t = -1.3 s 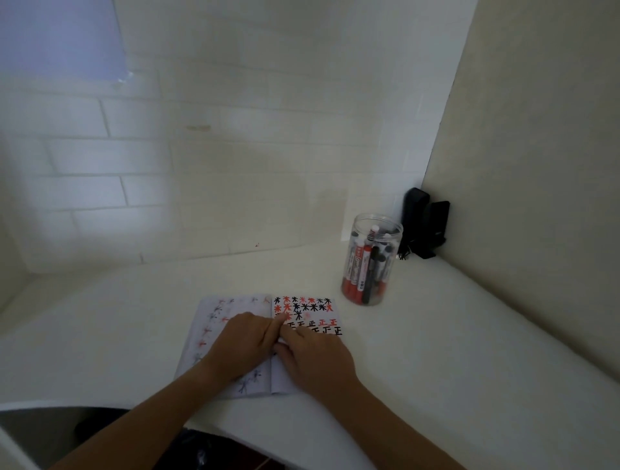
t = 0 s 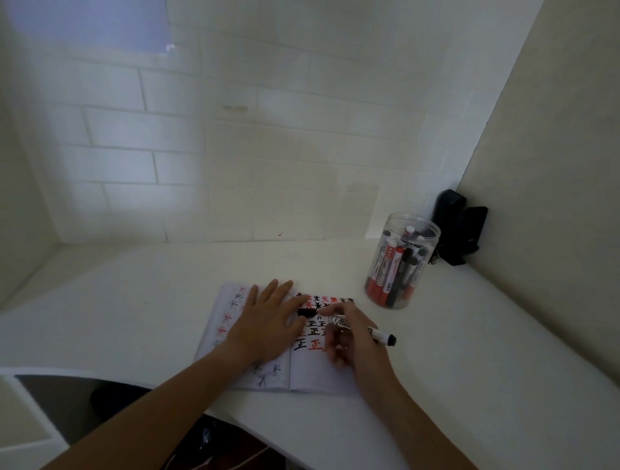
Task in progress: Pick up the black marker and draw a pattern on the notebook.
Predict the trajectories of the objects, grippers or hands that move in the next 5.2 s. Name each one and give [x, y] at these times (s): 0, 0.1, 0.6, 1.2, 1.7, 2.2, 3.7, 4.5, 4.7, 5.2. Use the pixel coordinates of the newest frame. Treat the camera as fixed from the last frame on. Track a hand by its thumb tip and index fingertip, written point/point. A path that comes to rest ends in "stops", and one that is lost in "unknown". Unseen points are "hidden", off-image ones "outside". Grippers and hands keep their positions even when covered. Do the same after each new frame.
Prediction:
white marker with black end: [362, 331] [361, 333] [351, 333] [322, 413] [321, 366] [340, 311] [339, 315] stops
open notebook with red and black characters: [291, 338] [291, 338] [291, 338] [291, 337] [289, 311] stops
left hand: [304, 315]/[307, 292] [304, 315]/[307, 292] [312, 334]/[306, 292] [306, 337]/[304, 293] [303, 301]/[287, 271] [295, 307]/[288, 276] [297, 312]/[288, 277] stops
right hand: [344, 306]/[324, 316] [333, 318]/[328, 320] [313, 332]/[331, 345] [294, 391]/[293, 378] [297, 346]/[297, 339] [314, 300]/[310, 295] [311, 313]/[321, 322] [312, 314]/[322, 324] stops

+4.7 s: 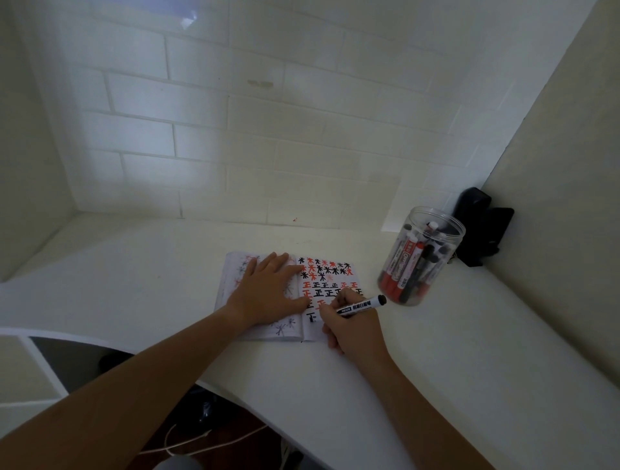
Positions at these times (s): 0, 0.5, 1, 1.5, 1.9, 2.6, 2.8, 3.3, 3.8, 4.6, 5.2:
white marker with black end: [354, 308] [356, 307] [376, 305] [351, 311] [350, 307] [350, 308] [351, 310] [352, 301] [330, 296] [336, 304] [449, 196]
black marker cap: [321, 296] [321, 296] [321, 296] [337, 303] [314, 296] [302, 289] [302, 289] [309, 289] [300, 281] [354, 236] [405, 192]
left hand: [309, 299]/[301, 263] [308, 299]/[301, 263] [308, 299]/[302, 263] [314, 297]/[315, 275] [314, 303]/[324, 293] [303, 296]/[306, 288] [304, 298]/[306, 289] [309, 294]/[314, 289] [307, 284]/[310, 280] [305, 290]/[303, 301] [308, 287]/[308, 267]
right hand: [325, 305]/[335, 315] [327, 306]/[337, 315] [348, 285]/[356, 294] [326, 303]/[332, 286] [316, 301]/[330, 279] [329, 297]/[334, 300] [330, 296]/[334, 298] [331, 294]/[333, 296] [345, 288]/[341, 298] [331, 299]/[340, 316] [465, 193]/[479, 182]

